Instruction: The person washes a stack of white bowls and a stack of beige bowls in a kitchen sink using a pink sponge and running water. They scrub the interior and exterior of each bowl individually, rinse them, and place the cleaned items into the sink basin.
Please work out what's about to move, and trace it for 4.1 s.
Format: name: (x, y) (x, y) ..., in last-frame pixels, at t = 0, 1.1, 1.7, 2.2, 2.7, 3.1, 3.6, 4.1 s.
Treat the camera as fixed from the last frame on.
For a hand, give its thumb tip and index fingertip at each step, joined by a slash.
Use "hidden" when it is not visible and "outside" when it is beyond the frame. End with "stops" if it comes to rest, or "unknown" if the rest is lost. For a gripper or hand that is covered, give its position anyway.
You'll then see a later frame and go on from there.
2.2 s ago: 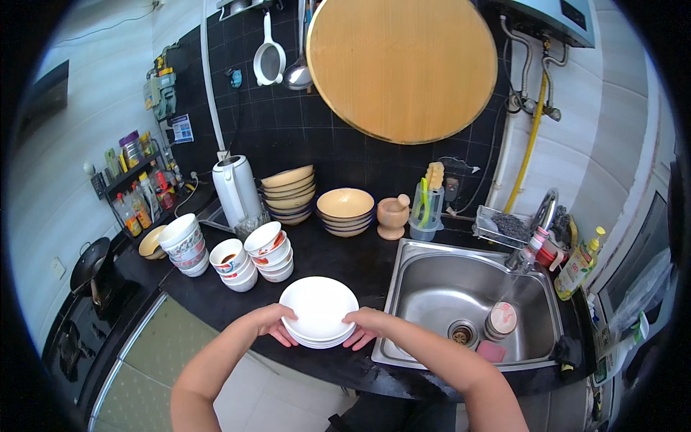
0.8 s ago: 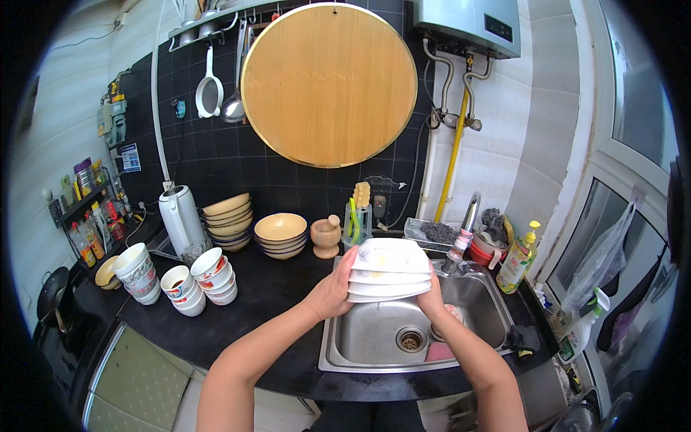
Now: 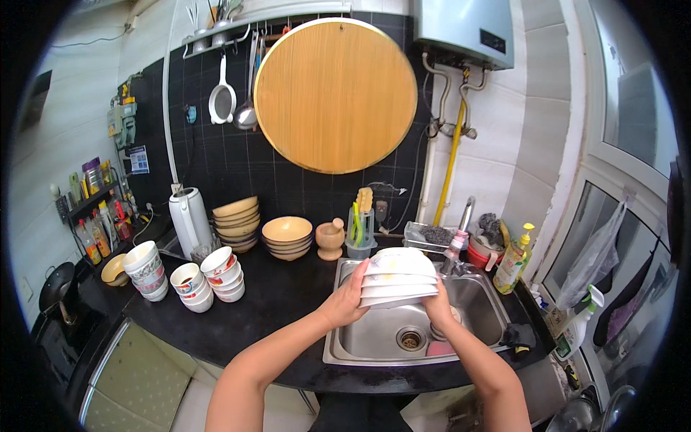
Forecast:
stack of large white bowls: (398, 278) (315, 282) (314, 269) (315, 262) stops
stack of sauce-stained beige bowls: (238, 224) (238, 224) (238, 224) (238, 224) (245, 232) (244, 231) (242, 225) (236, 206)
left hand: (369, 304)/(366, 260) (293, 283)/(295, 289) (250, 227)/(248, 249) (229, 220)/(224, 240) (226, 235)/(225, 246) (226, 236)/(223, 241) (222, 230)/(218, 231) (211, 213)/(209, 209)
right hand: (419, 287)/(424, 269) (331, 291)/(334, 298) (325, 260)/(336, 252) (267, 220)/(270, 254) (265, 249)/(259, 253) (270, 235)/(257, 246) (268, 232)/(252, 240) (264, 211)/(248, 218)

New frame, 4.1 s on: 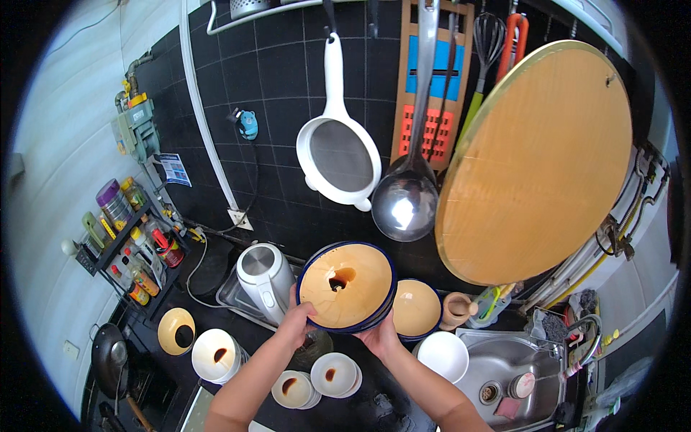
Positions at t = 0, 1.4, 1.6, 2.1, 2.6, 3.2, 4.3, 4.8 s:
stack of sauce-stained beige bowls: (347, 286) (504, 398) (491, 390) (484, 371) stops
stack of clean beige bowls: (415, 309) (415, 309) (415, 309) (415, 309) (415, 309) (415, 309) (406, 306) (359, 295)
left hand: (315, 311)/(303, 284) (465, 417)/(452, 397) (458, 409)/(444, 393) (460, 389)/(443, 376) (458, 386)/(447, 376) (461, 394)/(454, 388) (372, 384)/(373, 374) (341, 371)/(343, 362)
right hand: (389, 298)/(361, 295) (516, 396)/(497, 397) (504, 391)/(485, 392) (488, 378)/(477, 377) (501, 383)/(491, 383) (493, 381)/(492, 380) (426, 317)/(433, 316) (375, 312)/(385, 312)

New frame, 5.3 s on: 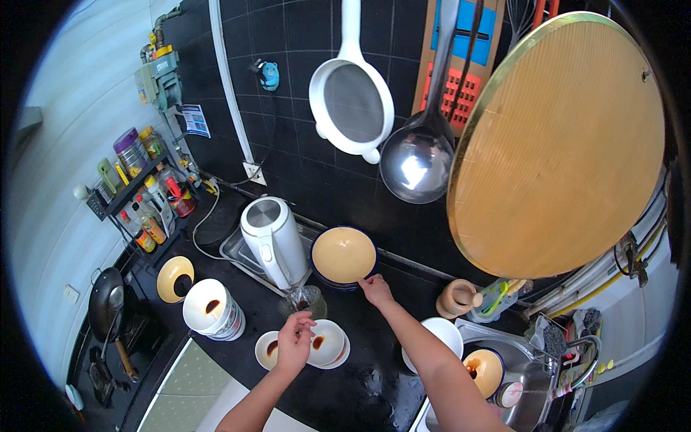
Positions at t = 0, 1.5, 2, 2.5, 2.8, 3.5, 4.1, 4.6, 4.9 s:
stack of large white bowls: (436, 342) (414, 318) (409, 292) stops
left hand: (307, 329)/(310, 316) (404, 336)/(396, 324) (397, 306)/(387, 300) (417, 332)/(399, 326) (456, 390)/(445, 371) (463, 395)/(449, 373) (469, 395)/(464, 374) stops
right hand: (359, 280)/(370, 282) (492, 396)/(492, 390) (486, 391)/(486, 385) (479, 395)/(480, 387) (488, 405)/(498, 394) (464, 414)/(466, 410) (481, 397)/(483, 393) (485, 398)/(493, 390) (493, 387)/(502, 380)

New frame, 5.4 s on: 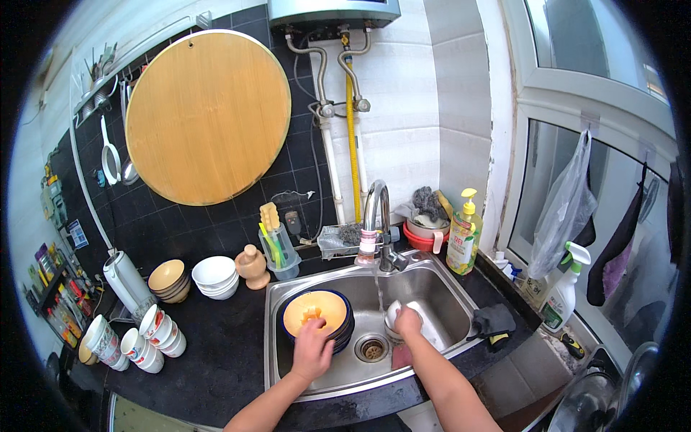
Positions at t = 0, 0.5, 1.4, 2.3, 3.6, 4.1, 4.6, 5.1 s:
small white bowl with red pattern: (395, 316) (382, 307) (380, 304) (380, 300) (383, 311) (390, 320) (382, 316) (369, 336)
left hand: (334, 343)/(330, 329) (372, 302)/(372, 303) (388, 320)/(380, 310) (368, 307)/(375, 304) (378, 321)/(375, 310) (379, 316)/(389, 327) (380, 316)/(365, 303) (367, 349)/(356, 320)
right hand: (396, 309)/(399, 312) (398, 298)/(391, 299) (374, 310)/(391, 290) (391, 297)/(386, 291) (393, 306)/(404, 300) (412, 303)/(412, 315) (396, 341)/(399, 338) (390, 332)/(394, 323)

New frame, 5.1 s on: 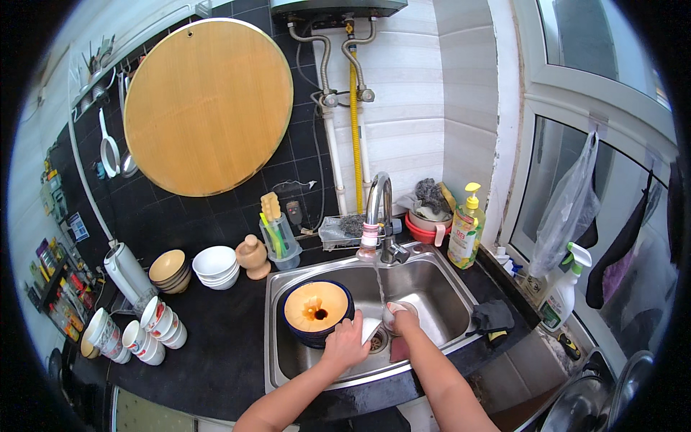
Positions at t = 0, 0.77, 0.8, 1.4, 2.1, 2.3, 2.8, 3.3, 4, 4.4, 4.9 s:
small white bowl with red pattern: (369, 328) (328, 338) (323, 338) (251, 296) (246, 293) stops
small white bowl with red pattern: (393, 315) (371, 314) (370, 313) (355, 306) (371, 291) (368, 290) (377, 284) (374, 287) (349, 287) (358, 289) (355, 298)
left hand: (367, 342)/(357, 313) (323, 347)/(312, 318) (318, 345)/(305, 318) (244, 304)/(247, 302) (303, 311)/(304, 309) (377, 311)/(363, 300) (361, 276)/(374, 284) (386, 313)/(384, 300) (367, 305)/(370, 295) (370, 307)/(377, 300) (375, 312)/(383, 315)
right hand: (390, 324)/(394, 315) (397, 295)/(390, 295) (397, 295)/(390, 295) (393, 295)/(387, 293) (406, 288)/(397, 287) (405, 287)/(396, 285) (407, 285)/(395, 283) (397, 286)/(391, 282) (380, 293)/(382, 290) (401, 287)/(392, 289) (379, 325)/(379, 316)

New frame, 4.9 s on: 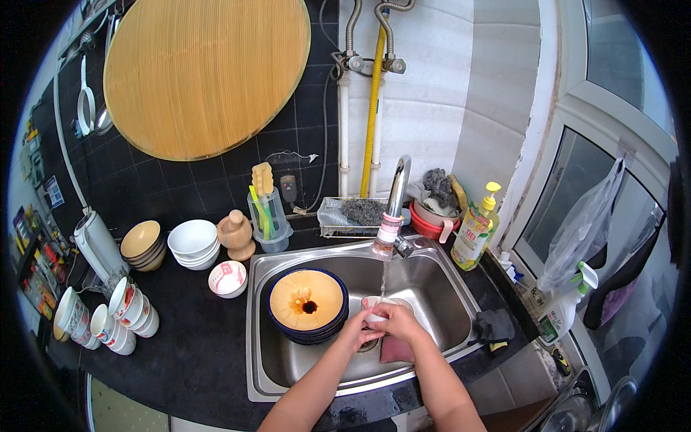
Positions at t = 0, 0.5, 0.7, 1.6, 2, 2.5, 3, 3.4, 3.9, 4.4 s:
small white bowl with red pattern: (374, 311) (384, 311) (380, 310) (383, 312) (378, 303) (356, 322) (309, 327) (231, 279) (228, 270) (227, 274)
small white bowl: (399, 308) (399, 308) (399, 308) (399, 308) (399, 308) (395, 315) (391, 318) (390, 317) (385, 318) (386, 311)
left hand: (369, 309)/(376, 312) (375, 322)/(367, 300) (369, 321)/(365, 303) (380, 314)/(373, 312) (367, 312)/(361, 287) (336, 329)/(346, 301) (291, 338)/(288, 304) (222, 293)/(219, 280) (218, 281)/(213, 279) (208, 274)/(197, 277)
right hand: (372, 323)/(373, 314) (385, 326)/(401, 304) (391, 304)/(397, 299) (398, 312)/(398, 315) (395, 297)/(386, 290) (381, 316)/(382, 315) (390, 317)/(390, 313) (392, 314)/(393, 311) (389, 318)/(389, 316) (389, 308)/(391, 304)

